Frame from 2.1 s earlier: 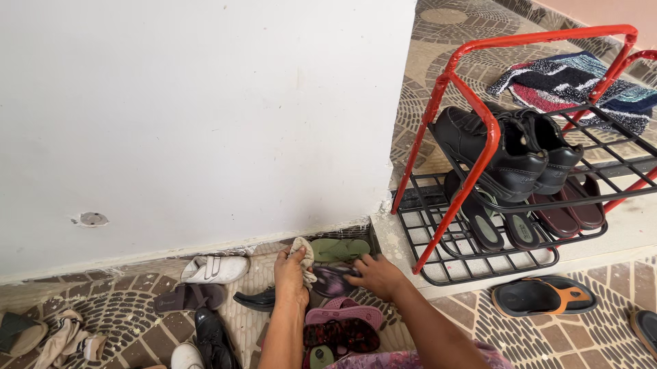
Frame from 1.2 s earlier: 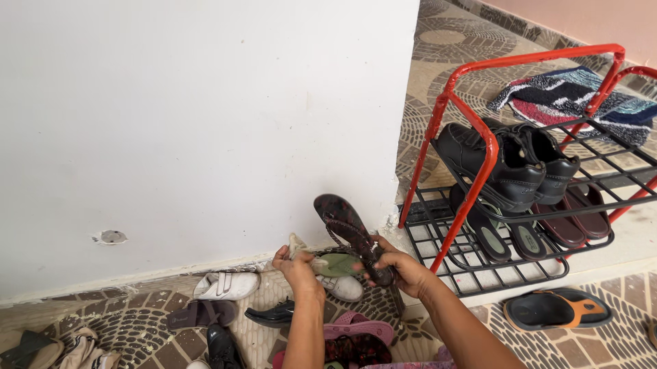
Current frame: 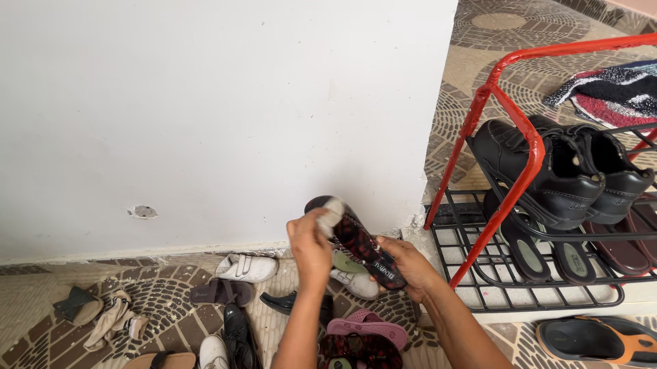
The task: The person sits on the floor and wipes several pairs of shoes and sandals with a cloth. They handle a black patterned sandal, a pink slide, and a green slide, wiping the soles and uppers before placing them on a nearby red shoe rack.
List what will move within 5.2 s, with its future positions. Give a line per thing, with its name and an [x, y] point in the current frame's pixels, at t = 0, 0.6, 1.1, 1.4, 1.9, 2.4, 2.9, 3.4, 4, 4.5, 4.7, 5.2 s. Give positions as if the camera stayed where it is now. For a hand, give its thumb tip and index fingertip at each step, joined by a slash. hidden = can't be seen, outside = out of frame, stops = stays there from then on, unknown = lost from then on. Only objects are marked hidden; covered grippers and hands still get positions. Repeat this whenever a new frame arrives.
beige wiping cloth: [331, 216] [355, 223] [344, 222] [347, 226] [288, 242] [351, 242] [363, 251] [389, 256] [376, 275] [360, 251] [385, 255] [309, 218]
black and red patterned sandal: [357, 242] [369, 242] [355, 258] [353, 260] [344, 249] [362, 230] [388, 223] [383, 225] [390, 228] [364, 217] [379, 224] [346, 253]
left hand: [312, 231]/[322, 215] [359, 236]/[352, 225] [331, 235]/[348, 222] [331, 239]/[349, 227] [286, 237]/[276, 230] [343, 239]/[344, 225] [358, 256]/[358, 243] [381, 279]/[398, 261] [375, 282]/[385, 275] [366, 252]/[365, 241] [383, 268]/[390, 255] [299, 219]/[305, 206]
right hand: [381, 237]/[367, 245] [390, 235]/[377, 241] [375, 247]/[365, 252] [373, 248]/[365, 255] [383, 237]/[368, 245] [393, 227]/[381, 236] [405, 222]/[389, 228] [397, 234]/[384, 239] [406, 233]/[386, 228] [386, 225]/[370, 222] [402, 224]/[371, 233] [363, 257]/[349, 254]

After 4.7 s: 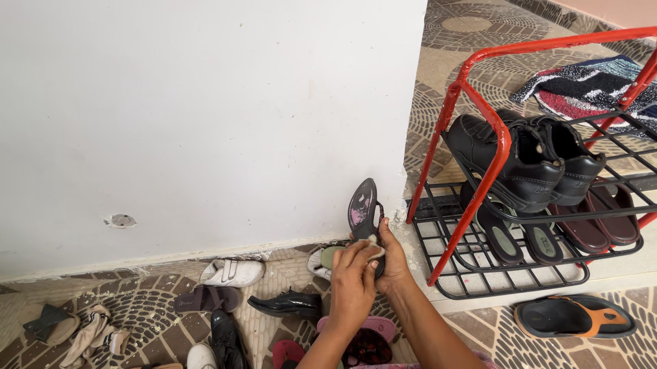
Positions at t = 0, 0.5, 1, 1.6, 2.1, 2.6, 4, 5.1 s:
beige wiping cloth: [372, 251] [296, 219] [363, 248] [375, 275] hidden hidden [278, 264] [294, 226]
black and red patterned sandal: [364, 220] [334, 249] [375, 223] [383, 222] [365, 221] [489, 300] [458, 252] [458, 252]
black and red patterned sandal: [366, 348] [366, 348] [366, 348] [366, 348] [366, 348] [366, 348] [366, 348] [350, 229]
left hand: [371, 264]/[377, 251] [285, 221]/[292, 207] [364, 249]/[365, 239] [364, 275]/[376, 281] [334, 284]/[338, 282] [334, 279]/[331, 276] [289, 279]/[289, 268] [291, 232]/[293, 220]
right hand: [387, 220]/[357, 231] [350, 254]/[337, 253] [384, 220]/[368, 225] [389, 227]/[380, 228] [359, 239]/[355, 222] [506, 327]/[505, 315] [353, 309]/[349, 301] [363, 218]/[358, 215]

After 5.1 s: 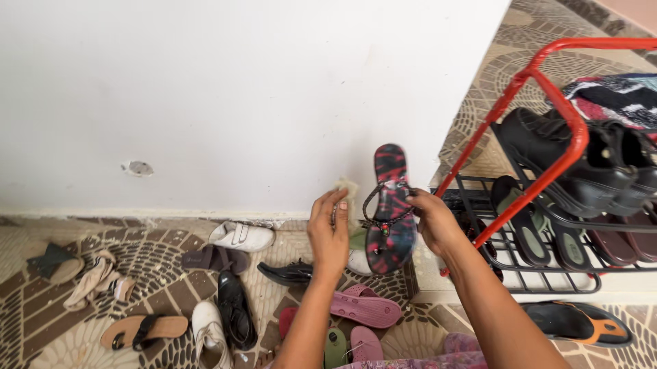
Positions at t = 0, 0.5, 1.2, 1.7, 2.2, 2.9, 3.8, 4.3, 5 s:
beige wiping cloth: [346, 197] [432, 217] [394, 217] [427, 238] [429, 240] [425, 241] [447, 233] [422, 227] [409, 214]
black and red patterned sandal: [390, 209] [435, 237] [467, 219] [485, 209] [483, 217] [459, 225] [485, 211] [456, 228] [428, 272]
left hand: [343, 203]/[346, 191] [416, 228]/[432, 212] [392, 215]/[401, 204] [421, 247]/[428, 238] [419, 248]/[432, 243] [424, 241]/[422, 225] [432, 259]/[454, 239] [405, 244]/[424, 230] [413, 234]/[424, 221]
right hand: [410, 199]/[401, 195] [453, 209]/[407, 211] [484, 189]/[428, 198] [512, 202]/[462, 191] [513, 204]/[468, 193] [470, 201]/[429, 205] [495, 202]/[457, 201] [470, 199]/[430, 203] [419, 218]/[399, 224]

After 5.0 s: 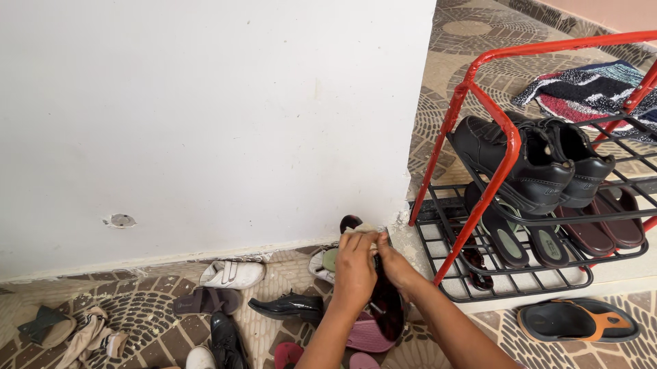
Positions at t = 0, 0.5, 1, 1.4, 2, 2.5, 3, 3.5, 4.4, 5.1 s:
beige wiping cloth: [363, 232] [338, 241] [357, 238] [390, 260] [355, 245] [327, 233] [355, 215] [362, 257] [334, 264] [308, 242]
black and red patterned sandal: [382, 285] [375, 268] [393, 241] [395, 248] [383, 246] [389, 251] [408, 280] [402, 224] [344, 243] [405, 281]
left hand: [369, 250]/[378, 236] [331, 234]/[337, 228] [352, 244]/[353, 236] [381, 261]/[388, 244] [388, 284]/[379, 261] [320, 228]/[319, 215] [355, 232]/[371, 225] [363, 263]/[367, 265] [307, 233]/[323, 241] [304, 240]/[302, 235]
right hand: [380, 234]/[368, 242] [366, 245]/[360, 239] [400, 209]/[390, 212] [408, 203]/[393, 207] [381, 215]/[378, 211] [372, 219]/[382, 217] [357, 266]/[369, 253] [422, 206]/[431, 206] [366, 260]/[360, 244] [402, 306]/[424, 293]

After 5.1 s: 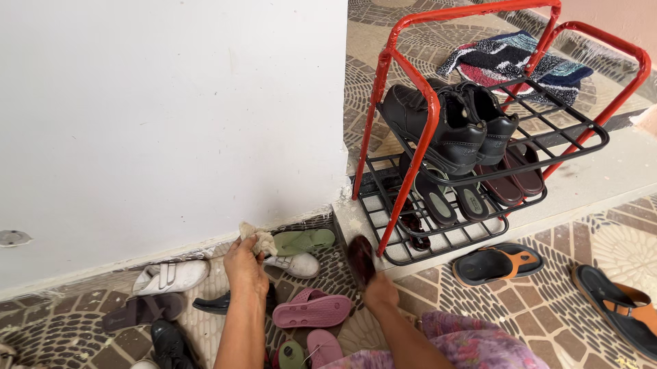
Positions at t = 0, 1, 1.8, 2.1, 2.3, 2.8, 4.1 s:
beige wiping cloth: [258, 240] [278, 240] [287, 236] [284, 236] [286, 238] [272, 244] [254, 251]
black and red patterned sandal: [361, 262] [435, 259] [389, 223] stops
pink slide sandal: [312, 310] [312, 310] [312, 310] [312, 310] [312, 310] [312, 310] [300, 266]
left hand: [253, 238]/[250, 234] [279, 237]/[274, 230] [288, 237]/[282, 228] [285, 236]/[279, 228] [284, 238]/[279, 229] [273, 243]/[268, 233] [249, 247]/[241, 238]
right hand: [362, 287]/[381, 271] [467, 290]/[466, 258] [405, 235]/[428, 228] [412, 239]/[424, 235] [403, 253]/[413, 247] [357, 293]/[349, 278] [296, 259]/[300, 247]

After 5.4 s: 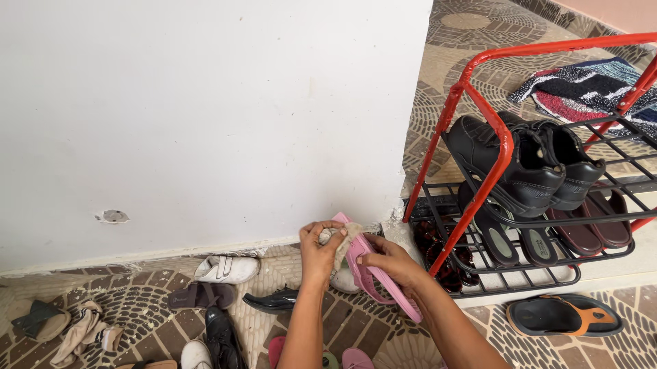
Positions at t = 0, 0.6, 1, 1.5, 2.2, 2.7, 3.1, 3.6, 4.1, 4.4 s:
beige wiping cloth: [340, 241] [300, 225] [313, 243] [328, 246] [339, 246] [347, 261] [372, 243] [360, 252] [381, 292] [364, 238]
pink slide sandal: [376, 269] [383, 266] [375, 266] [380, 249] [379, 261] [389, 255] [387, 243] [369, 243] [407, 234] [394, 236]
left hand: [343, 232]/[339, 226] [301, 223]/[298, 220] [308, 227]/[308, 225] [340, 244]/[342, 232] [347, 239]/[349, 233] [347, 263]/[356, 256] [372, 253]/[375, 236] [358, 258]/[360, 239] [363, 289]/[378, 291] [348, 253]/[358, 241]
right hand: [361, 260]/[365, 238] [381, 272]/[368, 237] [381, 268]/[364, 244] [395, 223]/[378, 226] [383, 237]/[369, 229] [395, 230]/[382, 215] [398, 225]/[396, 213] [373, 233]/[378, 210] [427, 214]/[423, 202] [412, 214]/[404, 202]

